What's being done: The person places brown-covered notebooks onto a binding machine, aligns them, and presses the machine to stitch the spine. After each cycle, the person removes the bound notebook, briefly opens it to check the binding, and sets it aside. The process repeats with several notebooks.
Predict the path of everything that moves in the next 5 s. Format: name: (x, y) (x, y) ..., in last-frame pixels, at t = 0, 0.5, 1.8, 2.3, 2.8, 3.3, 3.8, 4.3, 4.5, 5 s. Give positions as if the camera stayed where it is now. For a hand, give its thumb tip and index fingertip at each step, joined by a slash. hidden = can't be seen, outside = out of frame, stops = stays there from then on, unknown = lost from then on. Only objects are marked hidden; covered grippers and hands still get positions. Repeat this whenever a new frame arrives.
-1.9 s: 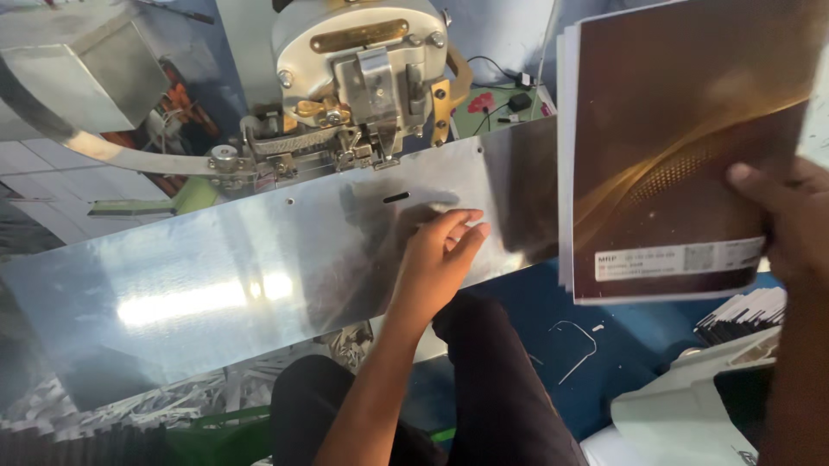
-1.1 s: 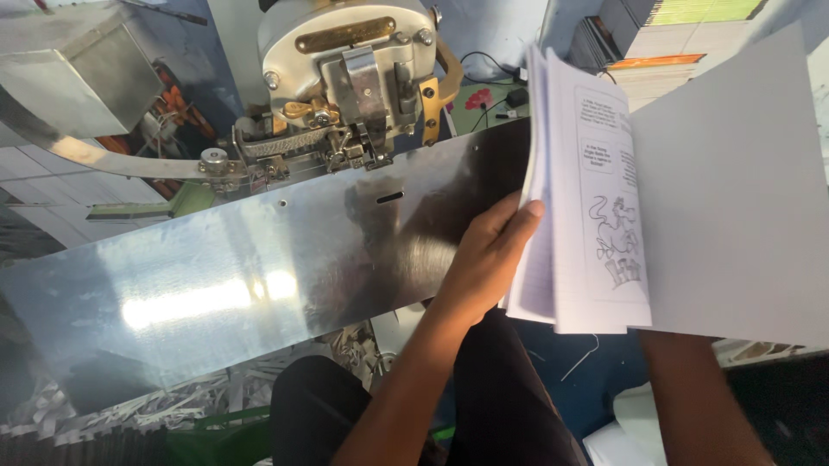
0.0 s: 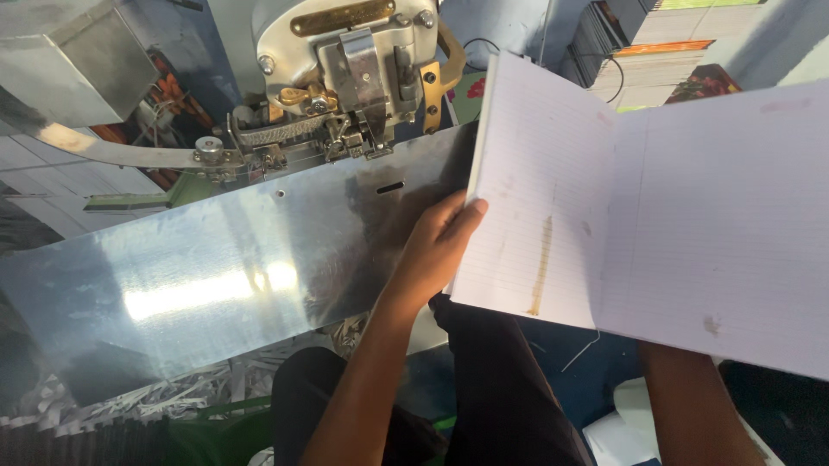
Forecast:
brown-covered notebook: (622, 220) (606, 213) (511, 158) (516, 136) outside outside outside (500, 308) stops
left hand: (482, 207)/(490, 201) (428, 212)/(444, 212) (338, 165)/(386, 219) (374, 183)/(388, 182) (361, 76)/(350, 71) outside/(321, 8) outside/(321, 15) (268, 52)/(293, 58) (251, 43)/(278, 50) (243, 54)/(273, 60)
right hand: (635, 175)/(607, 187) (640, 162)/(607, 175) (613, 141)/(579, 160) (632, 185)/(601, 137) outside outside outside (531, 180)/(538, 124) (539, 104)/(547, 40) outside

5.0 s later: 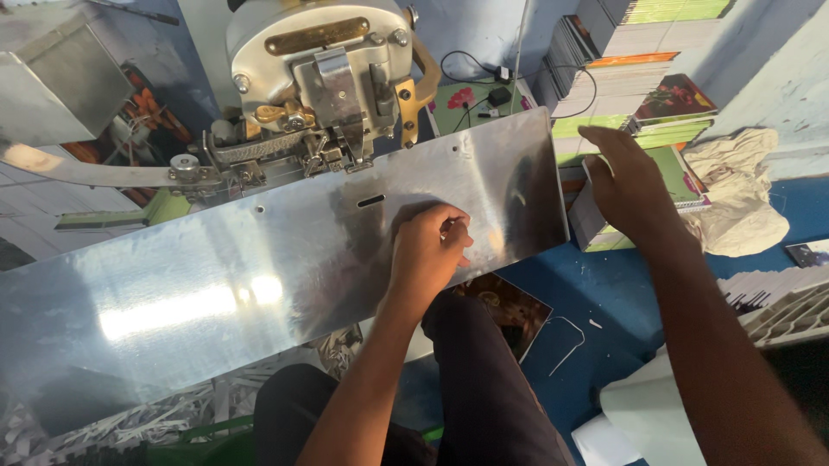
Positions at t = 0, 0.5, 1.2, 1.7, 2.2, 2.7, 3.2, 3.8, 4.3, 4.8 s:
left hand: (460, 224)/(467, 221) (424, 222)/(434, 218) (290, 316)/(273, 287) outside outside outside outside outside outside outside
right hand: (590, 161)/(585, 132) (459, 170)/(460, 134) (351, 233)/(375, 209) (218, 284)/(248, 247) (214, 333)/(242, 308) (102, 451)/(122, 427) outside outside outside outside

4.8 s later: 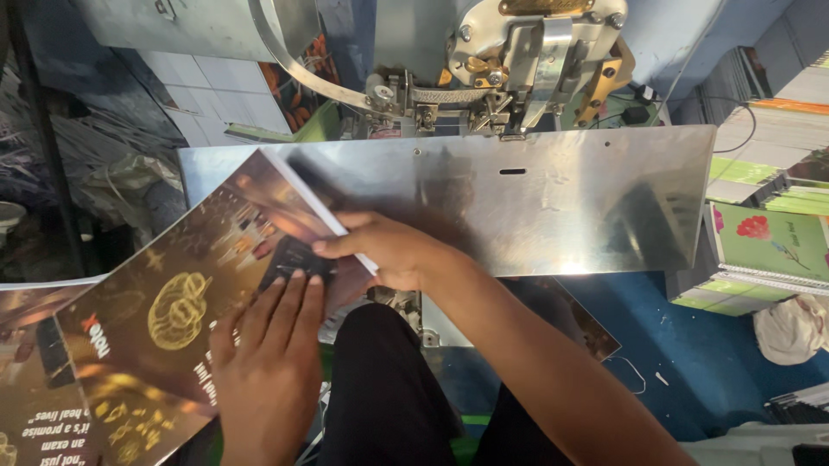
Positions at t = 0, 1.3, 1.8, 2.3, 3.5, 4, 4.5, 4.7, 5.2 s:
brown-covered notebook: (214, 311) (449, 251) (442, 250) (449, 229) (414, 323) (321, 288) (201, 210) (175, 183) (205, 186)
left hand: (306, 321)/(311, 281) (320, 221)/(317, 193) (332, 225)/(323, 196) (315, 249)/(321, 243) (249, 314)/(262, 305) (130, 300)/(160, 288) (113, 242)/(134, 243) (100, 187)/(119, 186) (107, 137)/(123, 134)
right hand: (321, 249)/(308, 235) (531, 243)/(515, 212) (525, 244)/(512, 211) (538, 236)/(525, 203) (539, 343)/(528, 329) (464, 331)/(448, 310) (311, 274)/(302, 262) (284, 234)/(282, 228) (301, 162)/(299, 165)

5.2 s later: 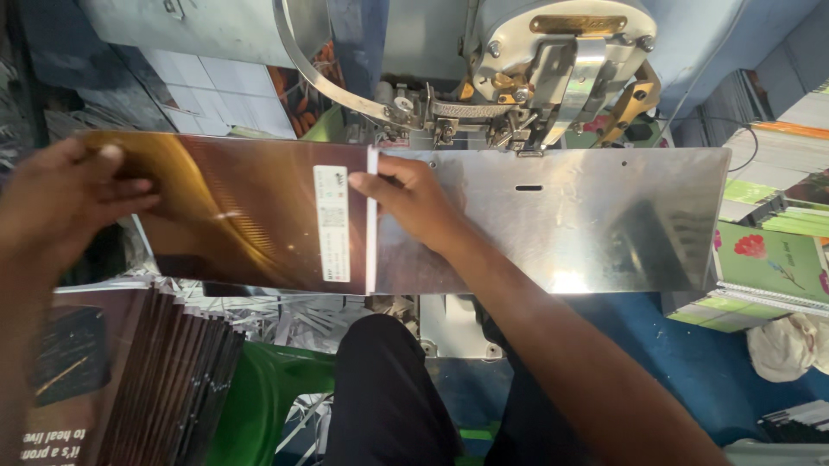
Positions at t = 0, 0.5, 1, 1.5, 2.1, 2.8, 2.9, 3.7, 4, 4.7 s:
brown-covered notebook: (246, 211) (319, 222) (380, 230) (492, 226) (539, 224) (544, 216) (539, 210) (520, 199) (523, 200) (562, 195)
left hand: (115, 143)/(133, 140) (229, 142)/(233, 140) (297, 160)/(283, 174) (404, 168)/(384, 177) (463, 164)/(438, 184) (463, 160)/(440, 187) (459, 156)/(436, 179) (444, 161)/(444, 128) (447, 167)/(451, 133) (489, 166)/(493, 138)
right hand: (357, 180)/(351, 183) (418, 181)/(421, 189) (481, 180)/(484, 188) (598, 182)/(603, 202) (637, 186)/(663, 176) (637, 182)/(641, 133) (632, 178)/(638, 130) (611, 169)/(616, 125) (609, 165)/(620, 125) (626, 152)/(633, 117)

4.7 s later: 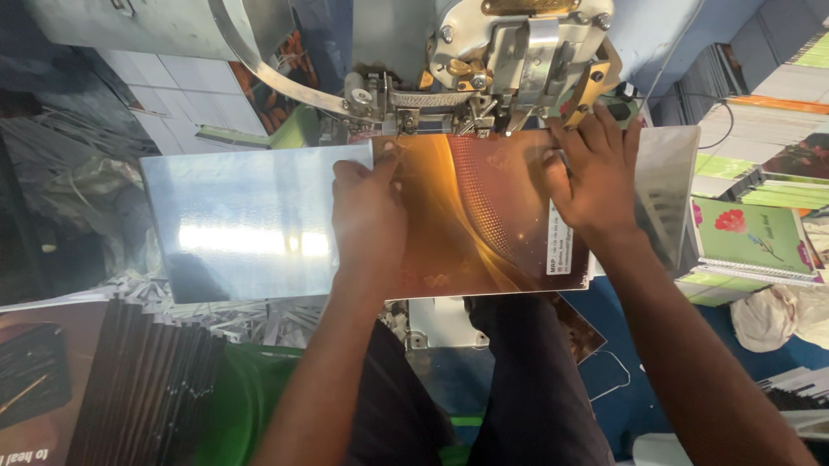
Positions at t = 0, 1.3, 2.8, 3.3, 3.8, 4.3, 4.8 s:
brown-covered notebook: (481, 214) (490, 219) (532, 219) (537, 219) (536, 220) (521, 228) (507, 242)
left hand: (394, 186)/(396, 153) (405, 198)/(404, 160) (448, 199)/(441, 151) (459, 198)/(451, 151) (456, 198)/(448, 149) (442, 207)/(435, 158) (434, 218)/(427, 171)
right hand: (548, 162)/(554, 120) (558, 167)/(568, 138) (505, 175)/(519, 134) (515, 173)/(527, 135) (513, 172)/(532, 143) (501, 180)/(519, 146) (529, 226)/(512, 146)

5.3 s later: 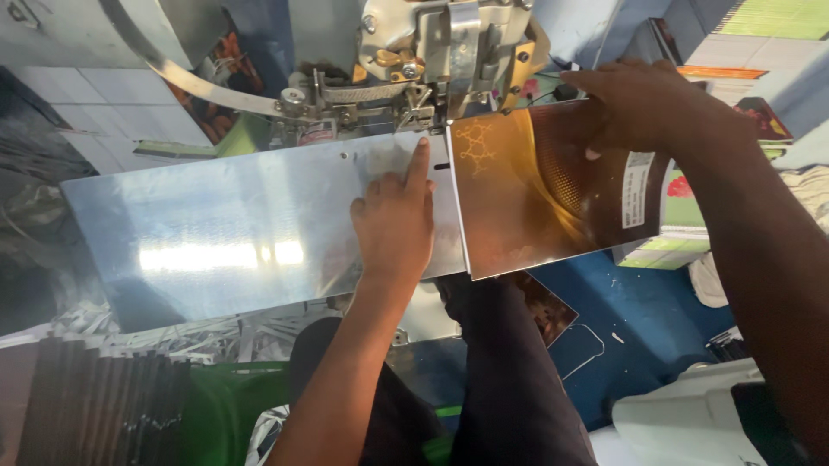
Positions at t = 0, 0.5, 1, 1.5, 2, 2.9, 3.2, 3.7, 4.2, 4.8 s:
brown-covered notebook: (557, 185) (624, 167) (686, 142) (752, 148) (810, 131) (601, 270) stops
left hand: (432, 185)/(424, 137) (433, 183)/(428, 137) (437, 182)/(433, 138) (444, 187)/(441, 140) (454, 188)/(451, 143) (473, 189)/(473, 142) (475, 188)/(472, 144) (469, 189)/(469, 144) (470, 190)/(470, 146) (481, 188)/(480, 145)
right hand: (588, 155)/(556, 69) (675, 133)/(669, 89) (766, 150)/(781, 129) outside outside (643, 291)/(656, 243) (686, 222)/(718, 173) (697, 148)/(728, 95) (600, 147)/(614, 106) (517, 151)/(529, 115)

